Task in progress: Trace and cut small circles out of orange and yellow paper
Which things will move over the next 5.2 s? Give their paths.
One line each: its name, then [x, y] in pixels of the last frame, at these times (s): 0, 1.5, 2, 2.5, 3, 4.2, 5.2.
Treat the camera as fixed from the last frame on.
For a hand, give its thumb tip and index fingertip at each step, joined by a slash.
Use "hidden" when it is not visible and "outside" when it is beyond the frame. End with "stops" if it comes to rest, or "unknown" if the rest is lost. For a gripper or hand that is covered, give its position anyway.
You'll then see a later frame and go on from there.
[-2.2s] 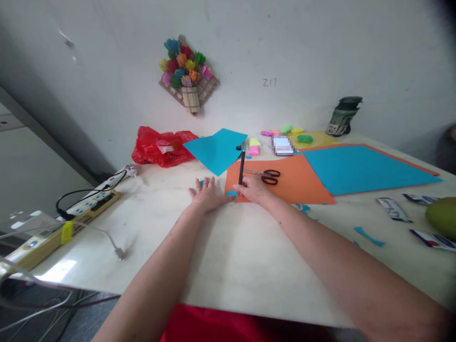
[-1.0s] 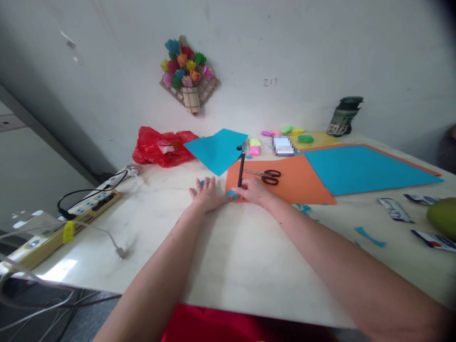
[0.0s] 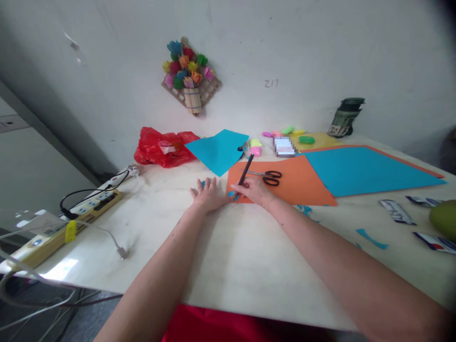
right hand: [232, 186]/[234, 191] [226, 194]/[230, 195] [226, 194]/[229, 195] [226, 194]/[230, 195] [227, 194]/[231, 196] [231, 194]/[231, 196] [234, 189]/[236, 192]

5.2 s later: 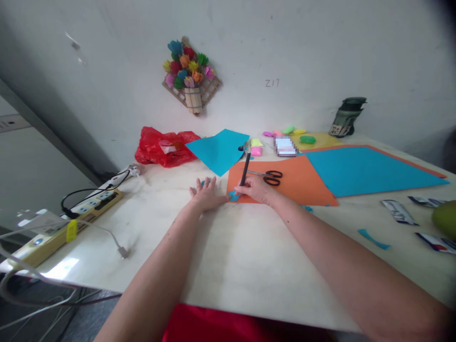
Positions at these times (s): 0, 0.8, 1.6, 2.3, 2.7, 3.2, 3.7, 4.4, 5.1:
black pencil: [245, 170] [242, 173] [238, 175] [237, 176] [237, 176] [236, 175] [237, 174] [238, 174] [242, 170]
right hand: [235, 189]/[237, 192] [228, 189]/[229, 191] [225, 190]/[227, 192] [224, 191]/[227, 192] [224, 191]/[227, 194] [224, 192]/[227, 193] [225, 193]/[228, 193] [227, 191]/[228, 193] [228, 185]/[229, 188]

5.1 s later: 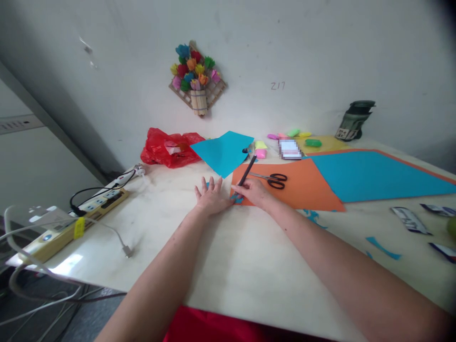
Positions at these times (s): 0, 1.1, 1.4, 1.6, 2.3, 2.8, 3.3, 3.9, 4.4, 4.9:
black pencil: [247, 172] [240, 174] [239, 174] [240, 174] [240, 174] [241, 173] [243, 172] [255, 171] [257, 174] [259, 183]
small blue paper flower template: hidden hidden [237, 200] [237, 200] [237, 198] [238, 198] [237, 198] [237, 198] [236, 197] [223, 185]
right hand: [232, 187]/[233, 190] [228, 190]/[230, 193] [227, 191]/[232, 194] [228, 191]/[230, 193] [228, 189]/[231, 191] [229, 188]/[232, 191] [231, 186]/[234, 190] [239, 178]/[239, 184] [242, 176]/[240, 178] [248, 174]/[245, 170]

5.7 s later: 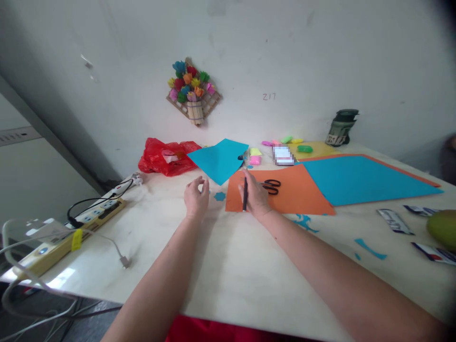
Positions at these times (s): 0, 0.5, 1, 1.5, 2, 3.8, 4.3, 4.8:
black pencil: [245, 193] [236, 185] [217, 183] [215, 189] stops
black-handled scissors: [266, 186] [266, 186] [262, 184] [263, 184] [266, 181] [254, 187] [257, 186] hidden
left hand: [208, 180]/[207, 183] [237, 198]/[235, 198] [216, 190]/[214, 192] [214, 192]/[213, 191] [228, 192]/[224, 194] [217, 171]/[211, 169] [226, 188]/[223, 182] [226, 192]/[219, 193]
right hand: [241, 185]/[242, 169] [239, 195]/[236, 168] [266, 185]/[266, 185] [267, 187]/[267, 186] [269, 185]/[269, 185] [261, 194]/[258, 189] [260, 191]/[258, 187] unknown

